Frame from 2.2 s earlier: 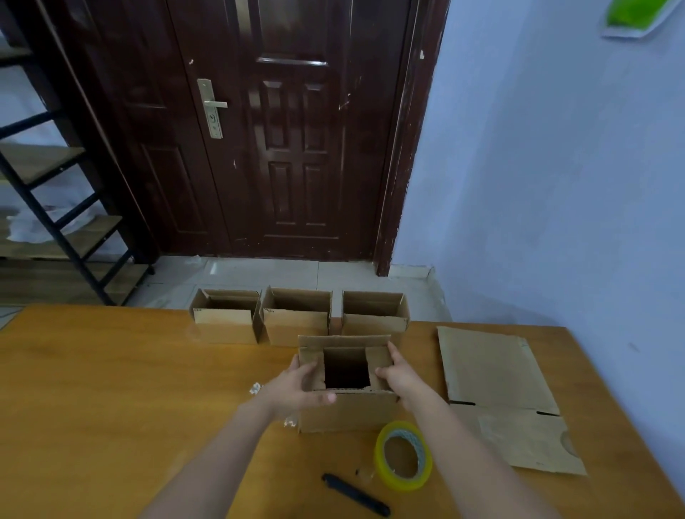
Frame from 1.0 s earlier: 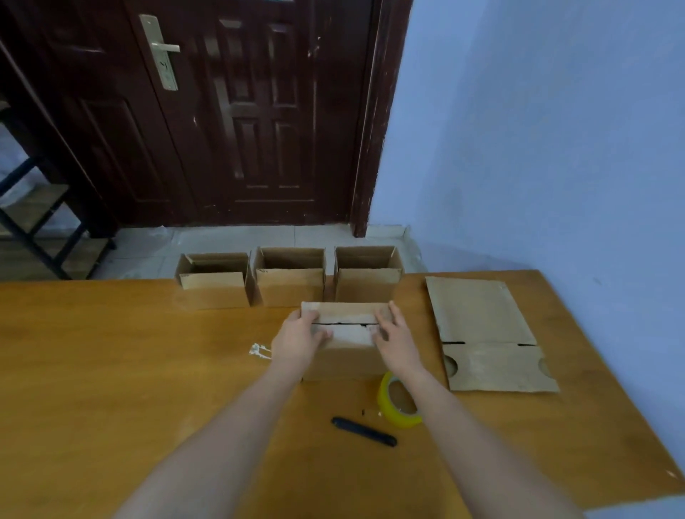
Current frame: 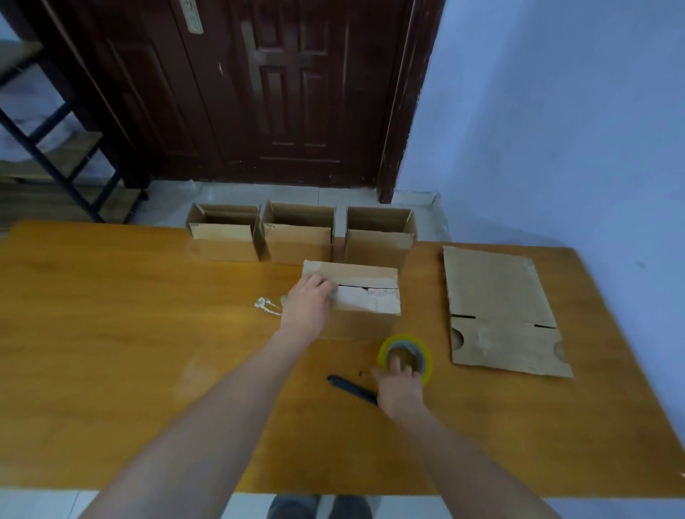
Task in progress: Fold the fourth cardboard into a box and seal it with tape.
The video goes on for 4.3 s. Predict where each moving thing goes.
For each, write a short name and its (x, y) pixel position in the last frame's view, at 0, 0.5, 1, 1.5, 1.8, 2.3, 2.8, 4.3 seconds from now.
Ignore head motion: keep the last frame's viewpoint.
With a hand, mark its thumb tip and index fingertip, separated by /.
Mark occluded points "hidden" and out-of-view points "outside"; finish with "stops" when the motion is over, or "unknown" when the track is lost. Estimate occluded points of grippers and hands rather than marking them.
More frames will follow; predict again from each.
small brown cardboard box: (350, 299) (350, 298) (350, 301) (350, 306) (347, 307) (347, 306) (350, 296) (362, 292)
yellow tape roll: (405, 360) (405, 360) (438, 360) (381, 288) (371, 283) (368, 276) (398, 268) (469, 278)
left hand: (325, 289)/(334, 276) (326, 290)/(335, 277) (326, 287)/(334, 276) (322, 277)/(334, 285) (327, 274)/(330, 284) (314, 267)/(321, 274) stops
right hand: (389, 388)/(377, 365) (387, 373)/(379, 376) (421, 335)/(418, 340) (341, 278)/(345, 280) (335, 278)/(339, 276) (352, 273)/(343, 243) (364, 262)/(369, 249) (430, 262)/(452, 259)

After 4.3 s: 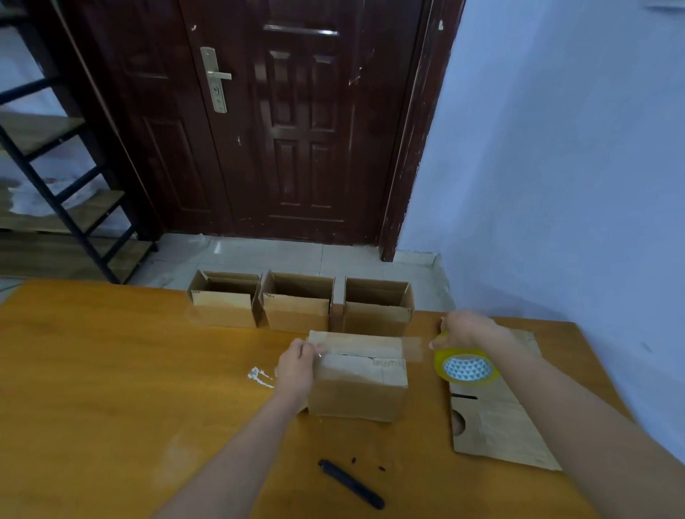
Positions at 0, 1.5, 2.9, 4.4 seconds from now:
yellow tape roll: (467, 360) (433, 388) (427, 392) (417, 391)
left hand: (311, 345)/(317, 356) (295, 338)/(302, 346) (299, 345)/(299, 343) (384, 349)/(363, 319)
right hand: (426, 342)/(449, 338) (402, 361)/(421, 356) (400, 361)/(413, 361) (402, 367)/(416, 371)

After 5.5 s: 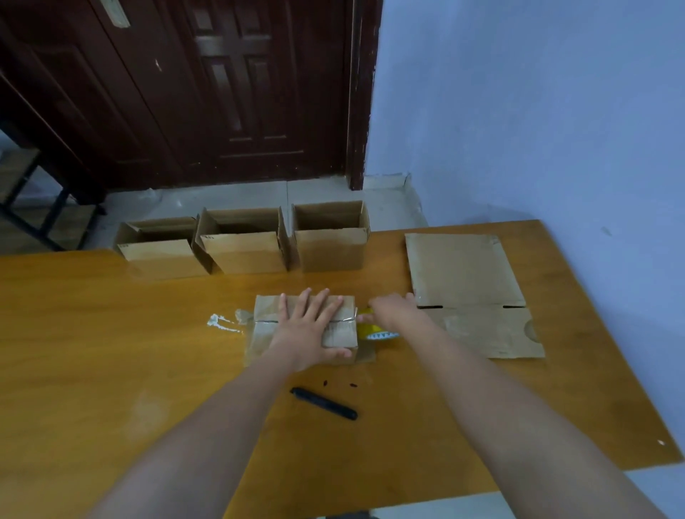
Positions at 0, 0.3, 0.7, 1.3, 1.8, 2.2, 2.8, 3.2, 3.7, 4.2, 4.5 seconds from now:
black utility knife: (324, 402) (324, 402) (324, 402) (354, 401) (394, 351) (379, 341) (376, 383) (311, 416) stops
left hand: (354, 349)/(339, 292) (352, 347)/(339, 293) (348, 346)/(339, 293) (342, 326)/(340, 294) (339, 329)/(370, 305) (338, 330)/(370, 306) (336, 330)/(374, 306) (337, 331)/(373, 306) (338, 330)/(360, 295) (340, 331)/(357, 291) (338, 332)/(359, 306)
right hand: (356, 316)/(373, 313) (362, 307)/(367, 304) (332, 380)/(335, 383) (359, 407)/(358, 392) (401, 358)/(405, 356) (386, 348)/(389, 352) (379, 394)/(382, 396) (324, 423)/(317, 404) (358, 368)/(360, 383) (367, 313)/(357, 310) (366, 311)/(361, 313)

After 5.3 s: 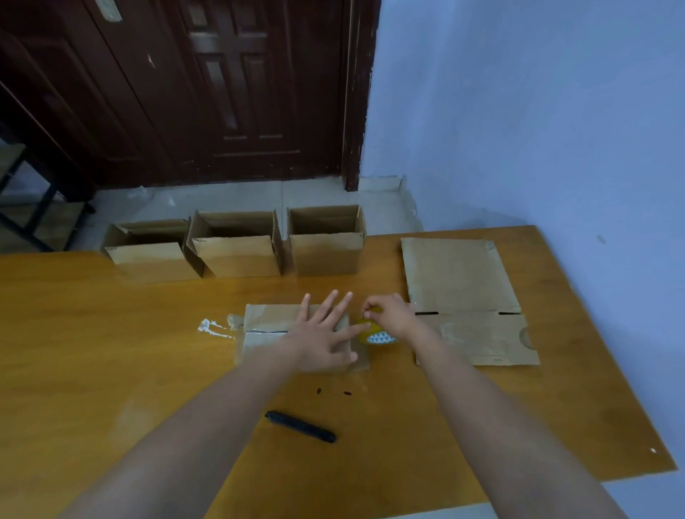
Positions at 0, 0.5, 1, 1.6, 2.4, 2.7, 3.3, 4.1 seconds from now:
small brown cardboard box: (299, 337) (295, 335) (266, 315) stops
yellow tape roll: (379, 330) (378, 329) (379, 328) (377, 330) (354, 395) (350, 392) (344, 388) (343, 380)
left hand: (361, 351)/(371, 320) (358, 356)/(340, 303) (281, 350)/(287, 314) (287, 330)/(282, 307) (350, 379)/(339, 361) (344, 381)/(333, 370) (340, 385)/(335, 364) (268, 399)/(269, 383)
right hand: (364, 310)/(359, 317) (365, 309)/(359, 315) (365, 309)/(360, 318) (362, 312)/(357, 320) (341, 363)/(336, 366) (323, 365)/(318, 370) (319, 367)/(308, 377) (310, 405)/(294, 404)

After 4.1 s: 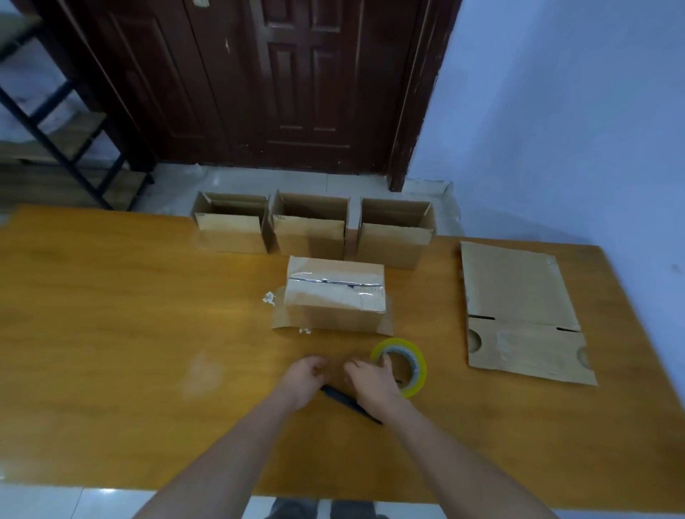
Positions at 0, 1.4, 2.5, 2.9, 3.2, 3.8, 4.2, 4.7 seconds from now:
small brown cardboard box: (335, 294) (335, 294) (333, 300) (329, 296) (329, 293) (321, 292) (308, 283) (253, 278)
left hand: (326, 373)/(326, 359) (354, 341)/(357, 343) (307, 288)/(290, 291) (303, 296)/(287, 292) (291, 289)/(278, 285) (290, 298)/(275, 293) (275, 317)/(251, 281) (213, 283)/(188, 273)
right hand: (367, 385)/(351, 382) (354, 373)/(349, 343) (360, 291)/(377, 296) (357, 291)/(374, 279) (356, 304)/(382, 268) (367, 290)/(373, 274) (380, 269)/(371, 270) (291, 270)/(290, 276)

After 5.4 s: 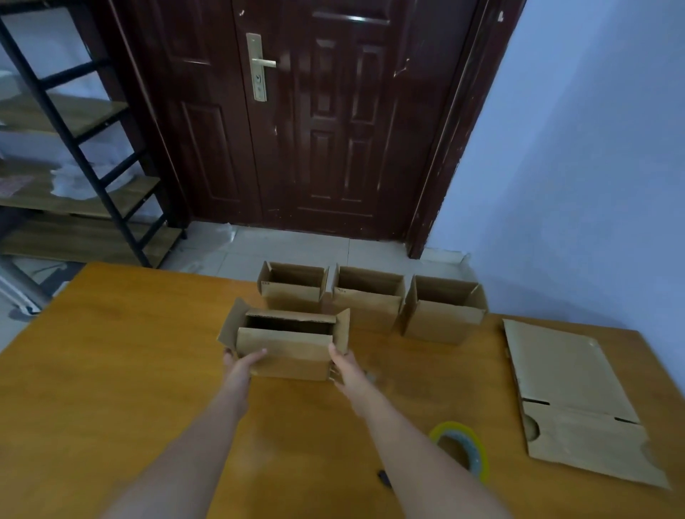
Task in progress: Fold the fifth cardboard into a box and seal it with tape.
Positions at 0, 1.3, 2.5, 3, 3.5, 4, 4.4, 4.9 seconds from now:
small brown cardboard box: (287, 342) (269, 335) stops
cardboard box with round notches: (576, 399) (572, 401) (592, 381) (499, 391) (452, 350) (432, 355) (429, 358) (424, 358)
left hand: (264, 350)/(236, 342) (554, 431)/(532, 417) (590, 375)/(589, 361) (550, 336)/(570, 343) (446, 311)/(461, 319) (383, 327)/(412, 343) (410, 334)/(413, 324) (437, 381)/(436, 321)
right hand: (327, 343)/(339, 346) (606, 436)/(627, 423) unknown

